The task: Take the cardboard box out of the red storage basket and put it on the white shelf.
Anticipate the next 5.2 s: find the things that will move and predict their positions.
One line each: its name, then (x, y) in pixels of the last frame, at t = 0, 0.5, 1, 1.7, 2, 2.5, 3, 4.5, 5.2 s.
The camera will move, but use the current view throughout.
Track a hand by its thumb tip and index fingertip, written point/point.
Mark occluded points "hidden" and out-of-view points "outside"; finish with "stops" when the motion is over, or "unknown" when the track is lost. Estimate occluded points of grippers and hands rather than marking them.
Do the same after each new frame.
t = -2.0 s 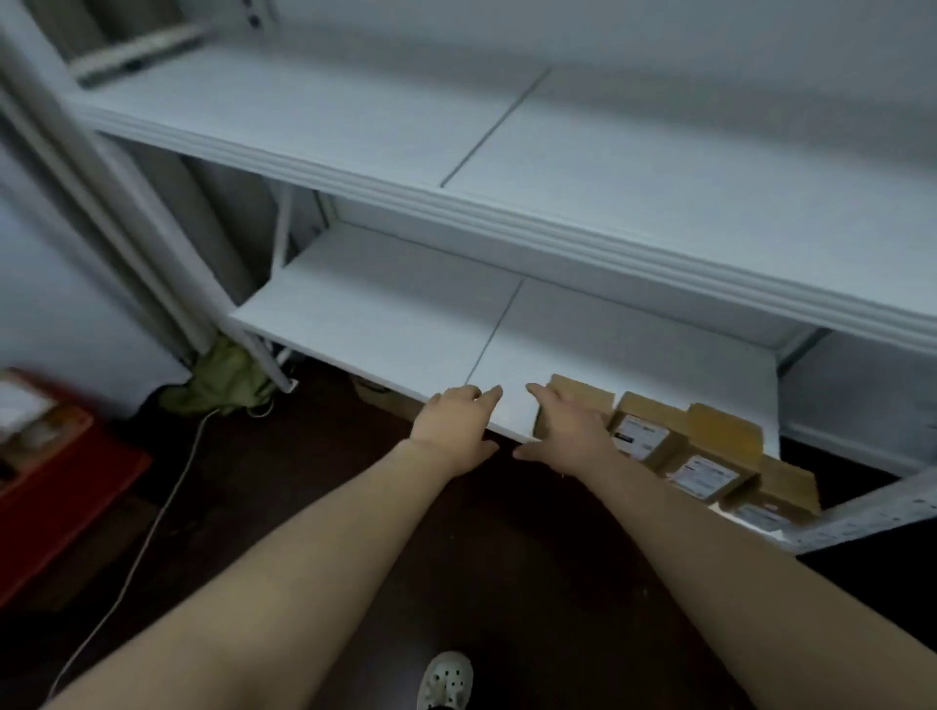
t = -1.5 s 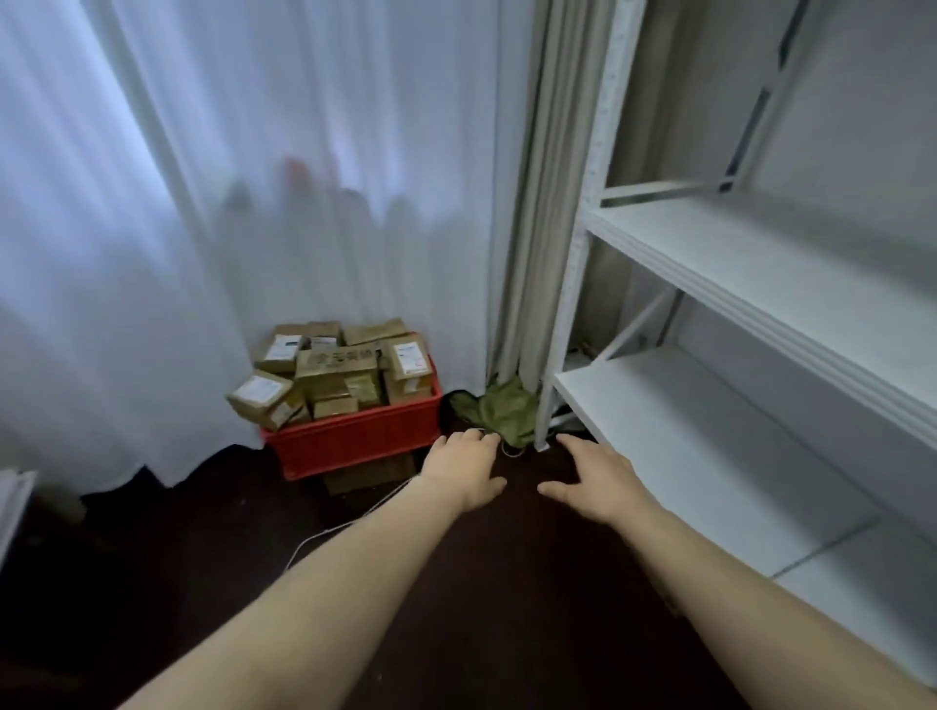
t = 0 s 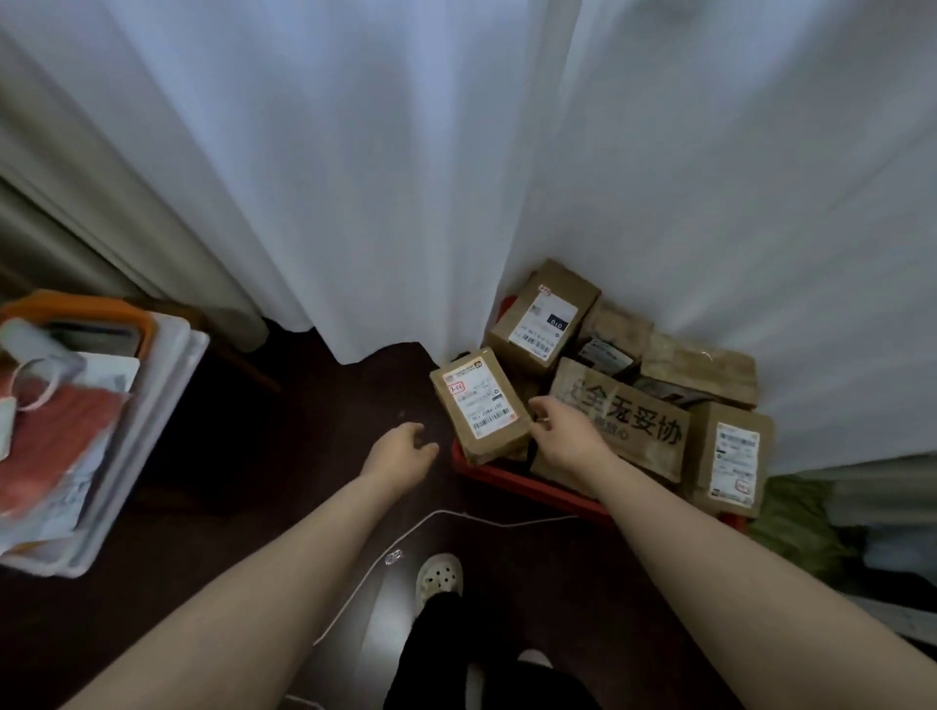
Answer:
yellow-taped cardboard box with white label: (480, 403) (479, 403) (479, 370) (888, 248) outside hidden hidden hidden hidden
left hand: (434, 443)/(418, 424) (453, 419)/(453, 418) (455, 366)/(439, 355) (880, 252)/(813, 257) outside unknown
right hand: (528, 419)/(531, 398) (500, 385)/(500, 384) (503, 348)/(520, 343) outside/(917, 296) outside unknown

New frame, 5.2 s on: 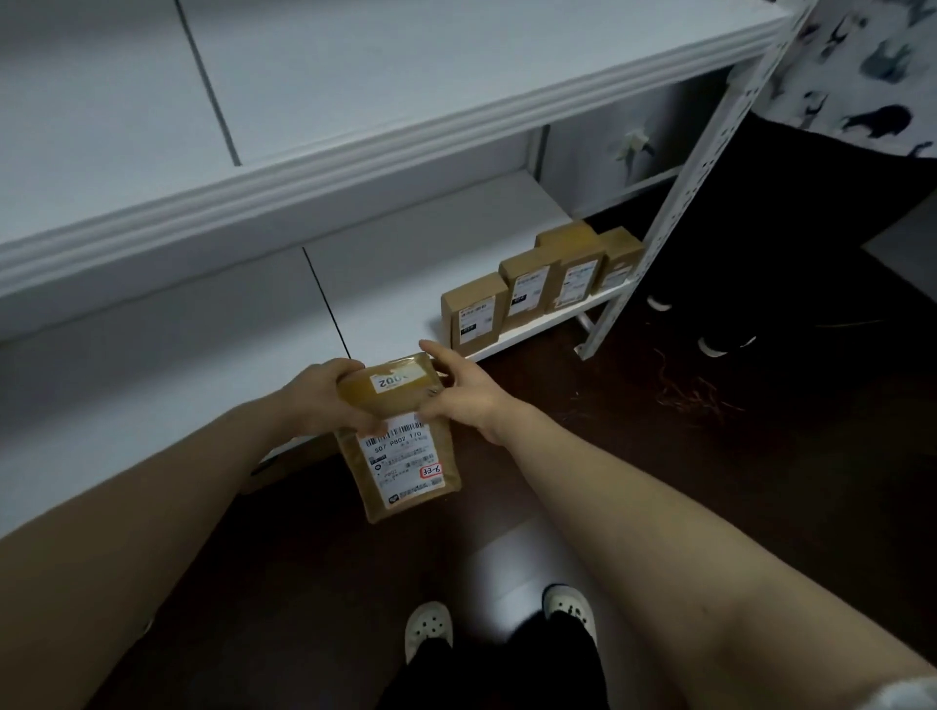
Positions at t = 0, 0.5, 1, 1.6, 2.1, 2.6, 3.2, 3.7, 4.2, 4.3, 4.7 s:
yellow-taped cardboard box with white label: (400, 436) (503, 411) (470, 435) (459, 440) (426, 403) (396, 356) (405, 346) (404, 346) (408, 344) (408, 344) (408, 336)
left hand: (384, 430)/(371, 374) (475, 401)/(434, 362) (440, 410)/(433, 403) (436, 410)/(421, 408) (412, 415)/(379, 355) (392, 374)/(358, 324) (402, 359)/(373, 320) (408, 364)/(366, 321) (407, 358)/(376, 325) (407, 360)/(369, 324) (390, 395)/(352, 352)
right hand: (419, 421)/(416, 346) (509, 384)/(502, 348) (473, 397)/(468, 385) (464, 399)/(465, 381) (439, 397)/(420, 345) (416, 370)/(392, 320) (423, 348)/(400, 311) (429, 362)/(392, 306) (428, 351)/(397, 304) (429, 355)/(397, 305) (412, 391)/(380, 339)

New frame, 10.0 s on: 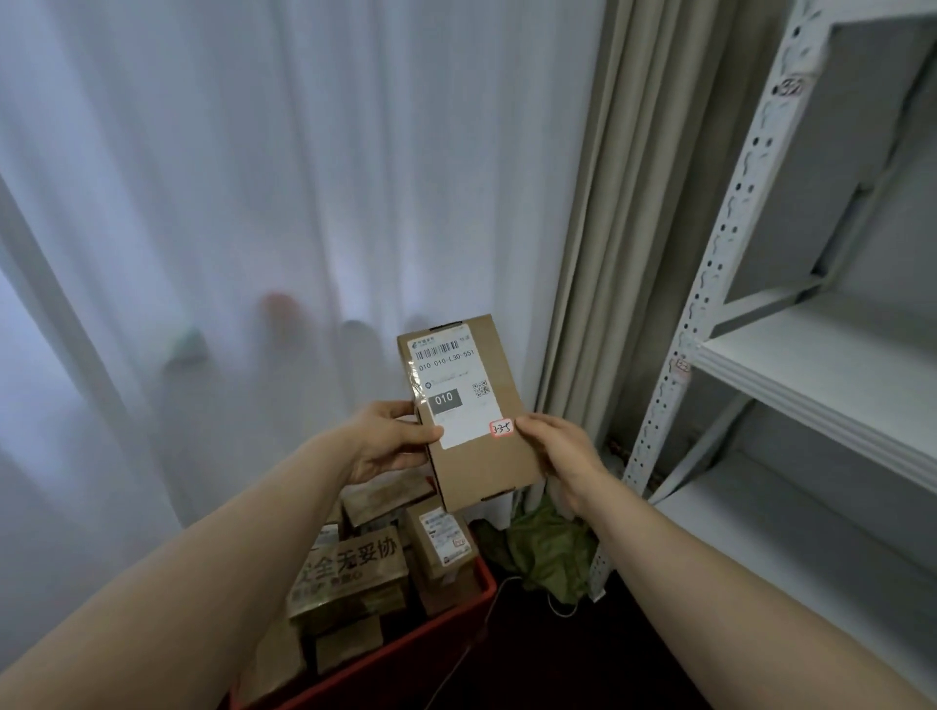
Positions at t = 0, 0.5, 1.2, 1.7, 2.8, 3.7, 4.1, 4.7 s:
tall cardboard box with 010 label: (468, 411) (558, 511) outside outside outside outside outside outside
left hand: (442, 436)/(439, 415) (518, 515)/(529, 484) outside/(887, 666) outside outside outside outside outside
right hand: (516, 419)/(521, 416) (606, 463)/(627, 433) outside outside outside outside outside outside

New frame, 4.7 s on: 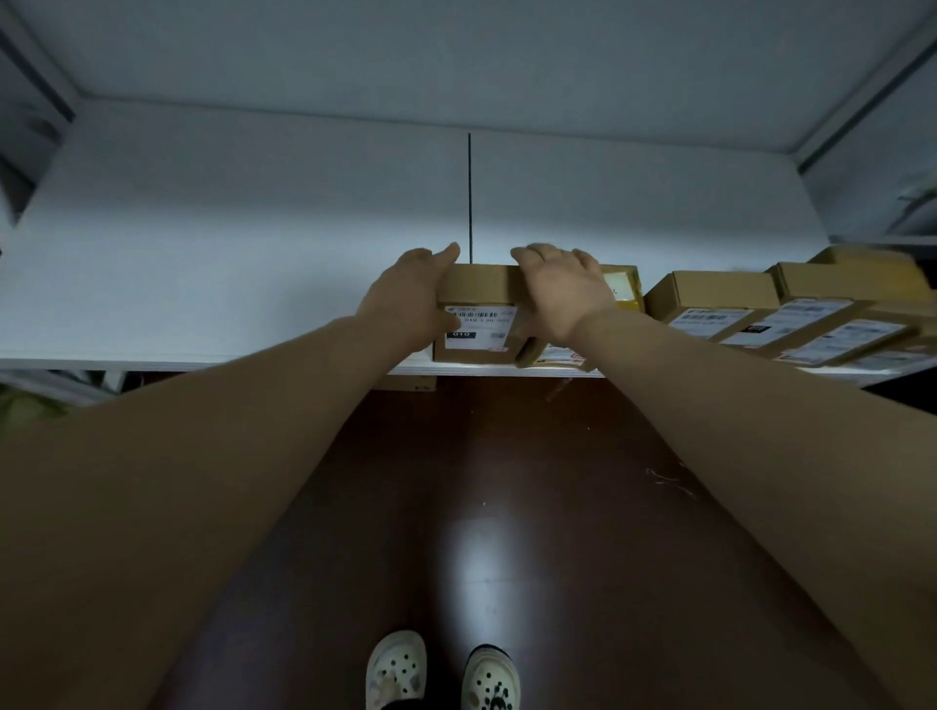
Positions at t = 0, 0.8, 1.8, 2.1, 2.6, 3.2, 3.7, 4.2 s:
tall cardboard box with 010 label: (480, 312) (485, 303) (494, 327) (494, 327) hidden hidden hidden hidden
left hand: (458, 318)/(452, 237) (450, 300)/(452, 226) outside unknown
right hand: (530, 315)/(515, 244) (523, 304)/(514, 241) outside/(8, 472) unknown

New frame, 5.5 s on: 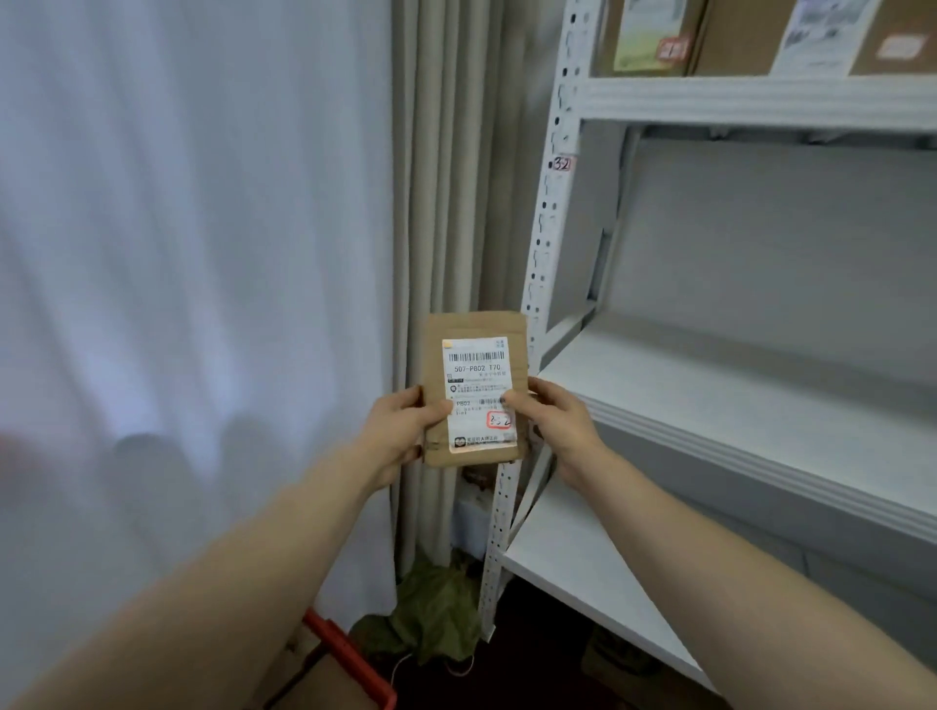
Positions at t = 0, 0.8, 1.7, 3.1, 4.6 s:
small cardboard box with white label: (474, 388) (715, 269) (660, 328) (640, 299) (676, 366)
left hand: (450, 409)/(452, 396) (685, 285)/(676, 265) (633, 336)/(630, 320) (613, 321)/(618, 299) (650, 387)/(652, 371)
right hand: (502, 398)/(511, 381) (760, 309)/(771, 269) (681, 350)/(685, 327) (660, 330)/(673, 299) (676, 399)/(686, 389)

